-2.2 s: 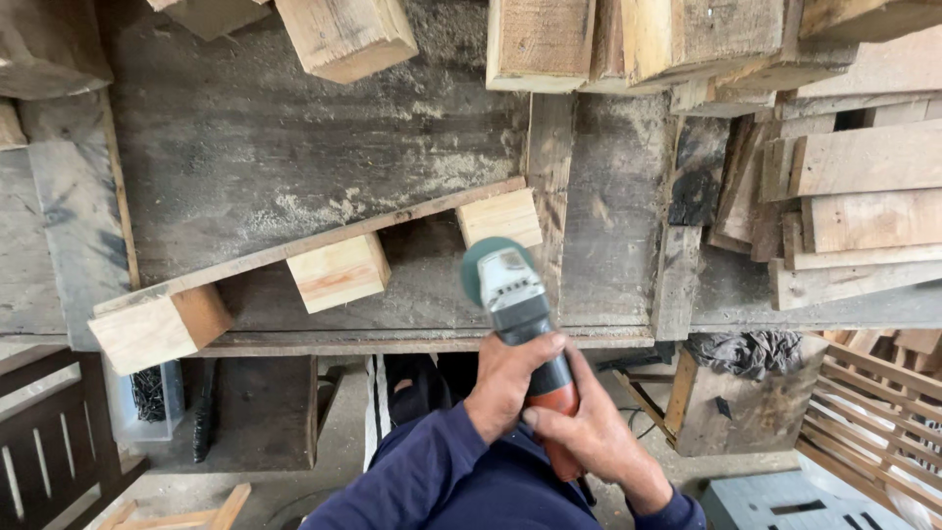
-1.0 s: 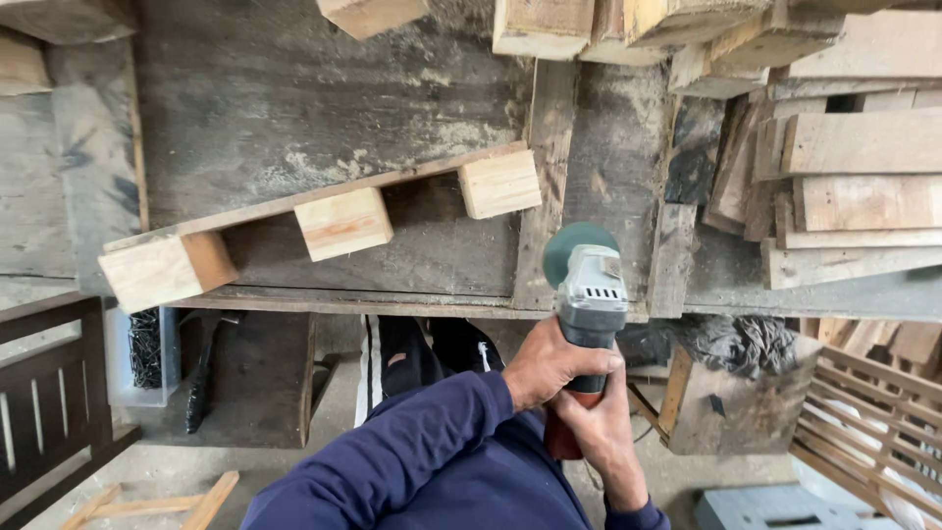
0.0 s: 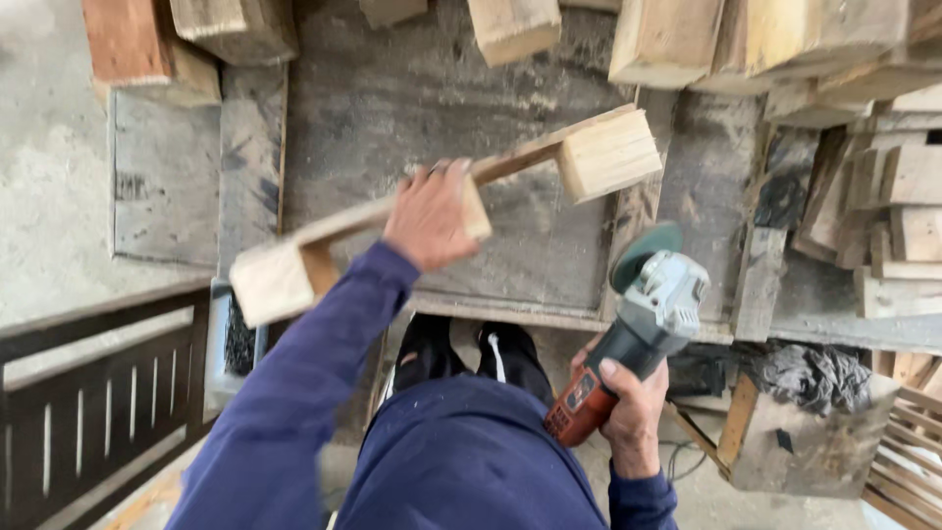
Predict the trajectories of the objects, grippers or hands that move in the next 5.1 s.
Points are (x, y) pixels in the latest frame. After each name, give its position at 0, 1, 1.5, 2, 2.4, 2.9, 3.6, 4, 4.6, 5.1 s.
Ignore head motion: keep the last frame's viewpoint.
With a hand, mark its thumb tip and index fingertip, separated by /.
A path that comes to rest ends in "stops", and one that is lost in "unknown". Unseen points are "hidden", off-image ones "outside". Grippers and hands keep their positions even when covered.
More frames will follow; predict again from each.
orange and grey angle grinder: (633, 339) (665, 315) (670, 318) (618, 317) (576, 327) (563, 319) (591, 344) (491, 332) (493, 317) (556, 303)
wooden plank with three blocks: (442, 206) (374, 230) (429, 165) (437, 163) (447, 210) (457, 168) (438, 215) stops
left hand: (472, 248)/(458, 170) (367, 208)/(297, 221) (422, 197)/(424, 230) (445, 226)/(415, 132) (450, 235)/(416, 160) (442, 221)/(422, 152) (484, 298)/(452, 244) (513, 339)/(514, 326) (516, 317)/(515, 304) (580, 307)/(578, 297)
right hand: (611, 362)/(610, 334) (637, 350)/(638, 314) (651, 345)/(647, 309) (593, 344)/(594, 317) (552, 343)/(564, 313) (541, 347)/(547, 322) (561, 358)/(585, 329) (482, 361)/(499, 315) (484, 348)/(501, 304) (548, 331)/(562, 291)

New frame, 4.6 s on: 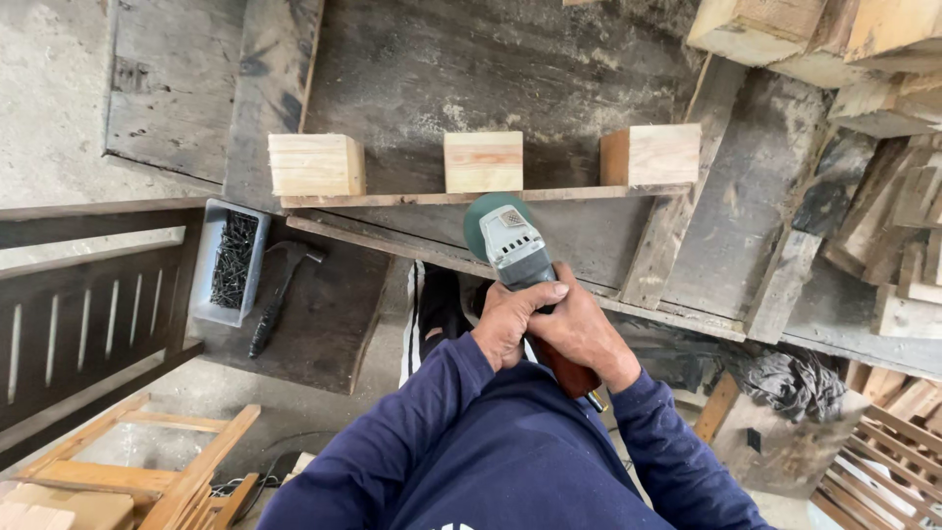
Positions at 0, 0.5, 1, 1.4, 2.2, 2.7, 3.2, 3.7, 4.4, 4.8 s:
orange and grey angle grinder: (530, 286) (595, 280) (655, 291) (700, 294) (682, 295) (517, 301) (381, 285) (367, 282) (673, 332) (769, 291)
left hand: (555, 288)/(551, 276) (620, 287)/(615, 277) (683, 298)/(673, 288) (728, 299)/(714, 294) (696, 304)/(687, 304) (542, 305)/(540, 290) (406, 289)/(410, 273) (398, 285)/(401, 269) (610, 365)/(603, 324) (665, 374)/(684, 320)
right hand: (521, 315)/(539, 273) (587, 306)/(601, 268) (645, 312)/(658, 279) (688, 310)/(698, 279) (666, 315)/(675, 283) (497, 325)/(521, 285) (368, 318)/(391, 270) (359, 314)/(378, 265) (652, 341)/(666, 320) (759, 301)/(730, 287)

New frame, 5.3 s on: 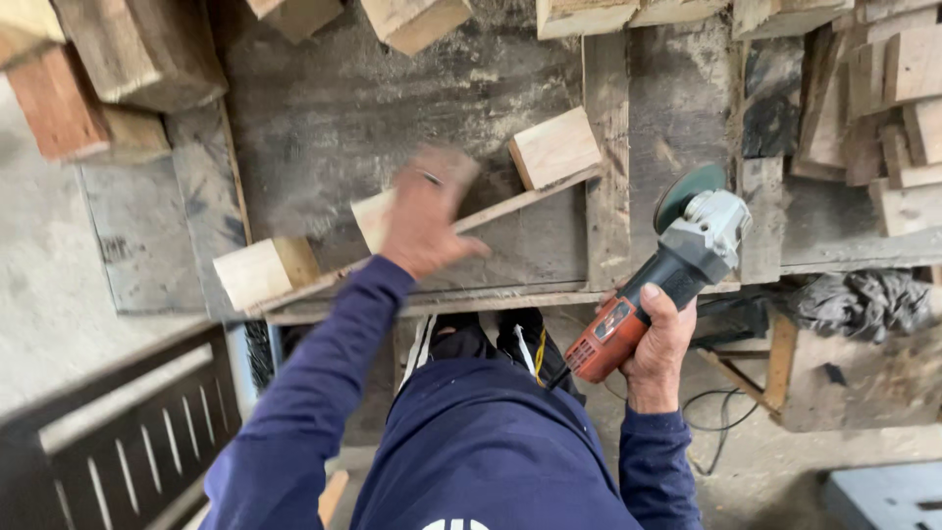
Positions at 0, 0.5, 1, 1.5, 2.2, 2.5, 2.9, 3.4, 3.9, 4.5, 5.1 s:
orange and grey angle grinder: (665, 277) (614, 316) (640, 359) (685, 480) (682, 504) (678, 511) (645, 486) (638, 460) (618, 449) (593, 428) (584, 430)
wooden plank with three blocks: (403, 222) (423, 274) (432, 239) (503, 271) (585, 253) (613, 276) (728, 342) (728, 342) (728, 342) (672, 278) (658, 283)
left hand: (498, 275)/(473, 180) (440, 304)/(447, 236) (431, 281)/(468, 197) (515, 370)/(596, 296) (563, 386)/(630, 386) (575, 389)/(644, 377) (557, 505)/(627, 484) (568, 489)/(602, 493) (643, 375)/(655, 353) (657, 295)/(628, 298) (646, 303)/(615, 304)
right hand: (649, 291)/(645, 275) (598, 323)/(606, 305) (626, 368)/(635, 347) (673, 486)/(678, 461) (672, 511)/(667, 479) (669, 526)/(665, 494) (648, 492)/(629, 468) (632, 456)/(614, 442) (624, 450)/(605, 429) (602, 431)/(587, 409) (592, 435)/(575, 414)

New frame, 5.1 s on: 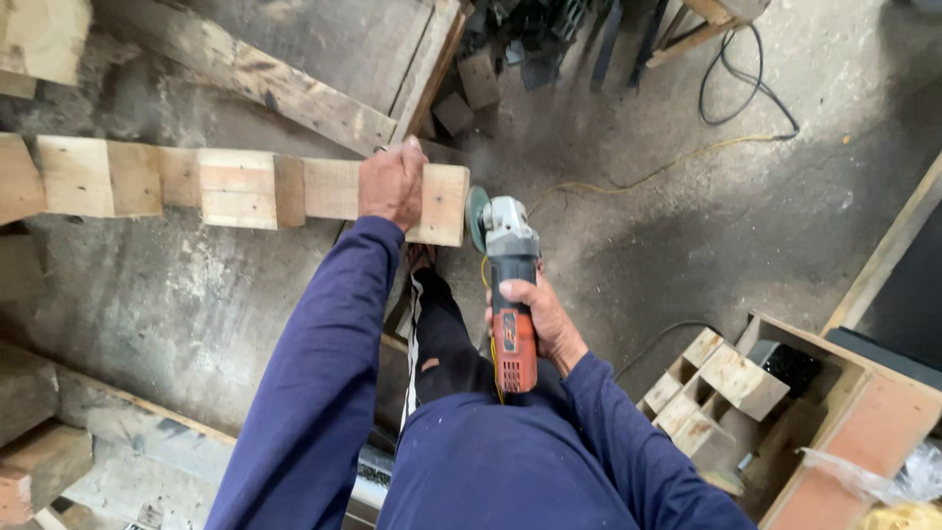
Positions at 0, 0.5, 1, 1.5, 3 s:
orange and grey angle grinder: (511, 284) (550, 283) (545, 272) (549, 276) (516, 276)
wooden plank with three blocks: (250, 188) (216, 210) (206, 246) (202, 231) (295, 155)
left hand: (420, 134)/(420, 161) (450, 261)/(458, 176) (443, 310)/(475, 229) (425, 292)/(460, 217) (440, 138)/(440, 161)
right hand: (509, 286)/(499, 276) (546, 285)/(527, 287) (546, 270)/(531, 266) (550, 279)/(532, 276) (514, 271)/(501, 273)

